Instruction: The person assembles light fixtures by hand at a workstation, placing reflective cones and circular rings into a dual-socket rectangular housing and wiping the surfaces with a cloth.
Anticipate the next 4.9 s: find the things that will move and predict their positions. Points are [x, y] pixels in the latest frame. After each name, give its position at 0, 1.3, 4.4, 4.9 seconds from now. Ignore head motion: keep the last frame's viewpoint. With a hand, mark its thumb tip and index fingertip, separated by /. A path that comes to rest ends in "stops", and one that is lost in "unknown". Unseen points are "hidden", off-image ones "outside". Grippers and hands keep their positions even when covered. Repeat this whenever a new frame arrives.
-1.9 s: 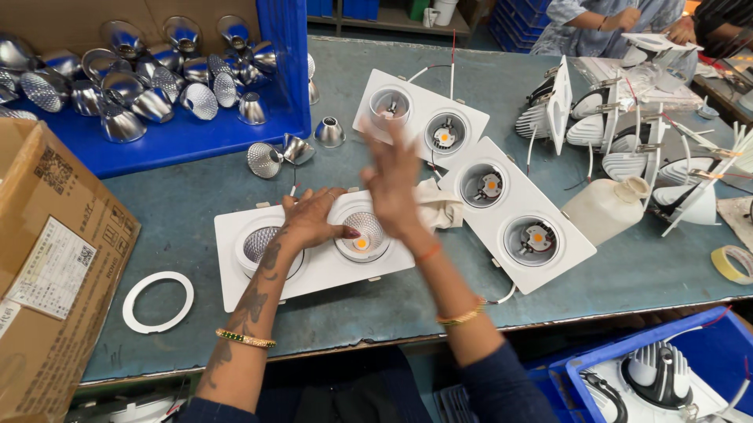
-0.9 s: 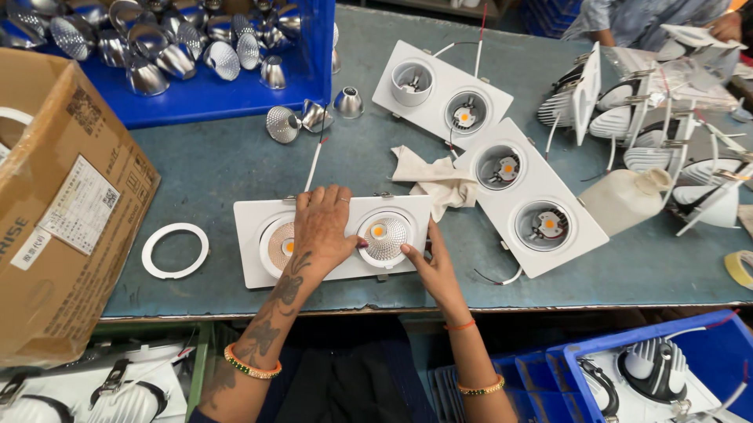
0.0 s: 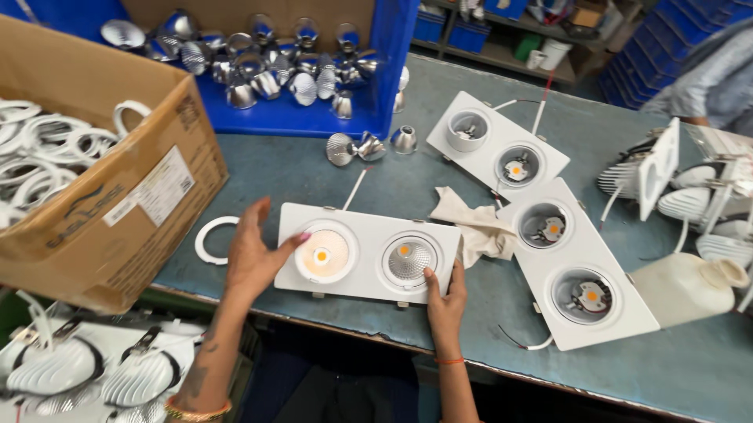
white dual-socket light housing: [367, 255] [353, 265] outside outside
left hand: [306, 237]/[270, 203] [309, 274]/[288, 266] unknown
right hand: [427, 270]/[440, 254] [388, 237]/[398, 215] outside outside

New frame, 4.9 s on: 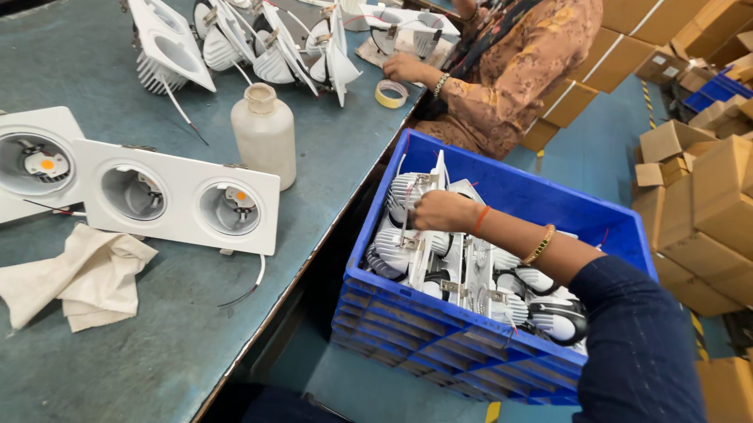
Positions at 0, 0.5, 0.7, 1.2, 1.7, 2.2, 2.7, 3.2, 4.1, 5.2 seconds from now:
white dual-socket light housing: [424, 223] [397, 257] stops
white dual-socket light housing: [179, 197] [179, 197] [179, 197] [192, 205] [103, 241] outside outside outside outside outside
white wiping cloth: [80, 280] [80, 280] [80, 280] [80, 280] [80, 280] [80, 280] [80, 280] [65, 294] [131, 323] [118, 338]
right hand: [422, 224]/[430, 223] [401, 218]/[387, 211] [315, 207]/[302, 195] [224, 186]/[202, 162] [157, 221]/[117, 183] outside outside [99, 270]/[65, 256] [125, 253]/[153, 262] outside

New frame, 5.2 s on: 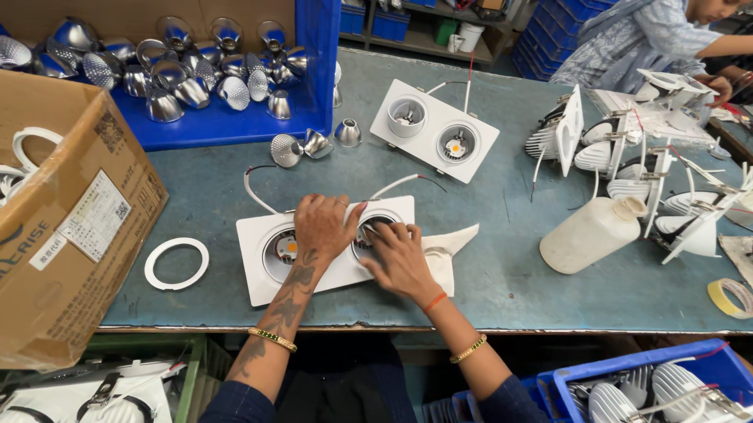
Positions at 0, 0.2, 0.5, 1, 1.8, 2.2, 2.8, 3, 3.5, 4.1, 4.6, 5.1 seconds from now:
white wiping cloth: [445, 254] [438, 255] [437, 250] [436, 253] [387, 271] [374, 281] [417, 277] [481, 227] [445, 221] [442, 220] [442, 250] [442, 250]
silver reflector cone: [286, 149] [286, 149] [286, 149] [286, 149] [286, 149] [286, 149] [286, 149] [286, 149] [294, 151] [251, 150] [356, 240] [378, 248]
left hand: [363, 205]/[345, 207] [363, 208]/[346, 208] [363, 208]/[346, 209] [363, 208]/[346, 206] [276, 264]/[272, 244] [273, 266]/[270, 242] [273, 261]/[266, 241] [242, 242]/[247, 228] [284, 166]/[293, 131] [256, 153]/[235, 132] [358, 246]/[350, 210] [371, 242]/[360, 211]
right hand: [367, 261]/[369, 231] [351, 277]/[364, 237] [361, 283]/[373, 245] [351, 279]/[367, 240] [272, 299]/[289, 263] [264, 306]/[297, 259] [404, 250]/[396, 239] [517, 206]/[530, 192] [428, 250]/[438, 230] [420, 255]/[430, 228] [406, 263]/[410, 238] [397, 249]/[396, 232]

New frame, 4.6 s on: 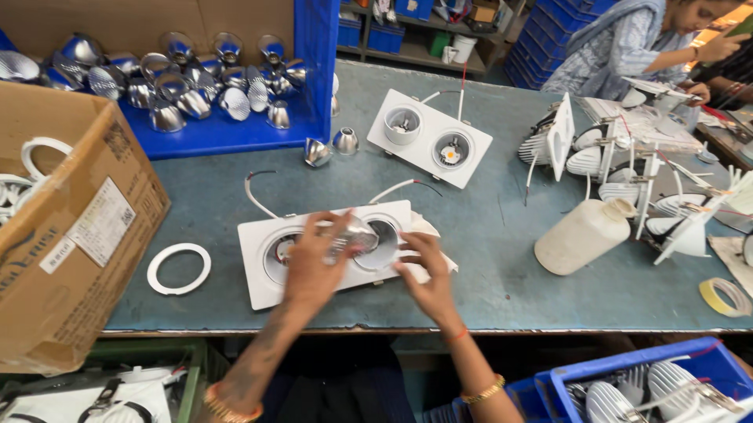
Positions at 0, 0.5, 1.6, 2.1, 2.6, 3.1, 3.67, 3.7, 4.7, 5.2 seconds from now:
silver reflector cone: [353, 240] [375, 249] [375, 245] stops
left hand: [355, 246]/[347, 211] [368, 242]/[357, 212] [366, 242]/[349, 209] [365, 244]/[352, 208] [365, 244]/[354, 207] [364, 240]/[352, 208] [368, 237]/[349, 210] [368, 237]/[349, 210] [376, 227]/[356, 205] [346, 163]/[330, 140]
right hand: [401, 261]/[405, 237] [393, 249]/[393, 233] [390, 242]/[407, 227] [390, 243]/[397, 228] [380, 250]/[387, 224] [382, 248]/[404, 224] [382, 249]/[400, 231] [382, 249]/[401, 231] [386, 245]/[403, 235] [439, 246]/[425, 244]

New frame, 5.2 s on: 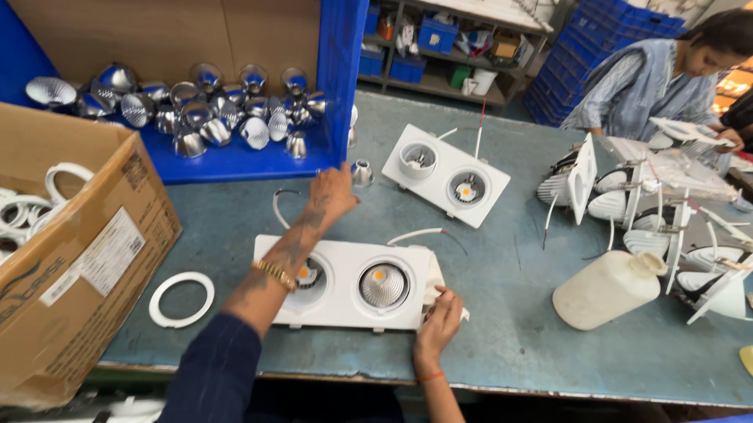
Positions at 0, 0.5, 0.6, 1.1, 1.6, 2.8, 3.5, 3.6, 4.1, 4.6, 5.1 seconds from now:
silver reflector cone: [333, 180] [333, 185] [331, 187] [324, 215] [278, 288] [287, 284] [283, 280] [283, 280] [291, 283] stops
left hand: [357, 199]/[342, 175] [336, 180]/[338, 177] [334, 183]/[336, 179] [301, 227]/[314, 212] [279, 306]/[272, 263] [286, 284]/[263, 276] [279, 280]/[262, 277] [277, 278]/[261, 275] [286, 283]/[261, 286] [279, 283]/[261, 292] [277, 279]/[261, 287]
right hand: [449, 292]/[435, 287] [433, 288]/[420, 298] [429, 286]/[418, 297] [423, 292]/[428, 280] [301, 291]/[303, 265] [307, 284]/[297, 262] [305, 283]/[303, 236] [305, 283]/[303, 237] [309, 286]/[315, 244] [307, 288]/[320, 247] [302, 298]/[313, 245]

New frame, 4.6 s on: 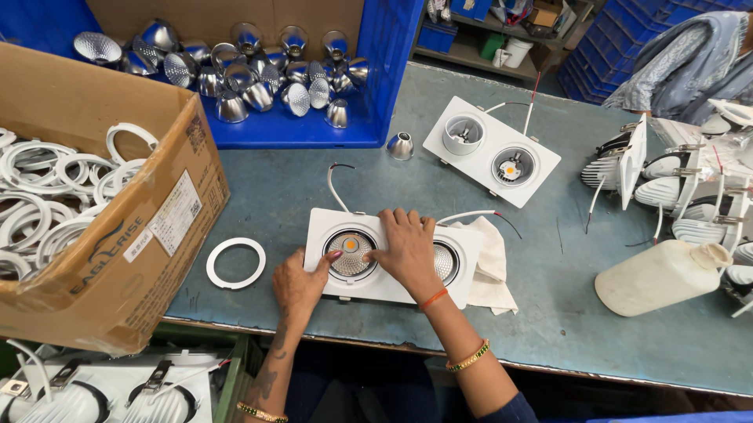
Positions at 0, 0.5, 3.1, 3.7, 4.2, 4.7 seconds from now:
bunch of white plastic rings: hidden hidden [106, 242] [135, 201] [27, 147] [143, 82]
left hand: [338, 253]/[317, 260] [336, 248]/[318, 255] [108, 241]/[126, 225] [109, 247]/[130, 238] [16, 150]/[17, 132] [129, 75]/[121, 31]
right hand: [366, 259]/[381, 220] [363, 268]/[377, 217] [458, 271]/[462, 269] [458, 282]/[461, 278] [456, 283]/[457, 281] [444, 288]/[450, 280]

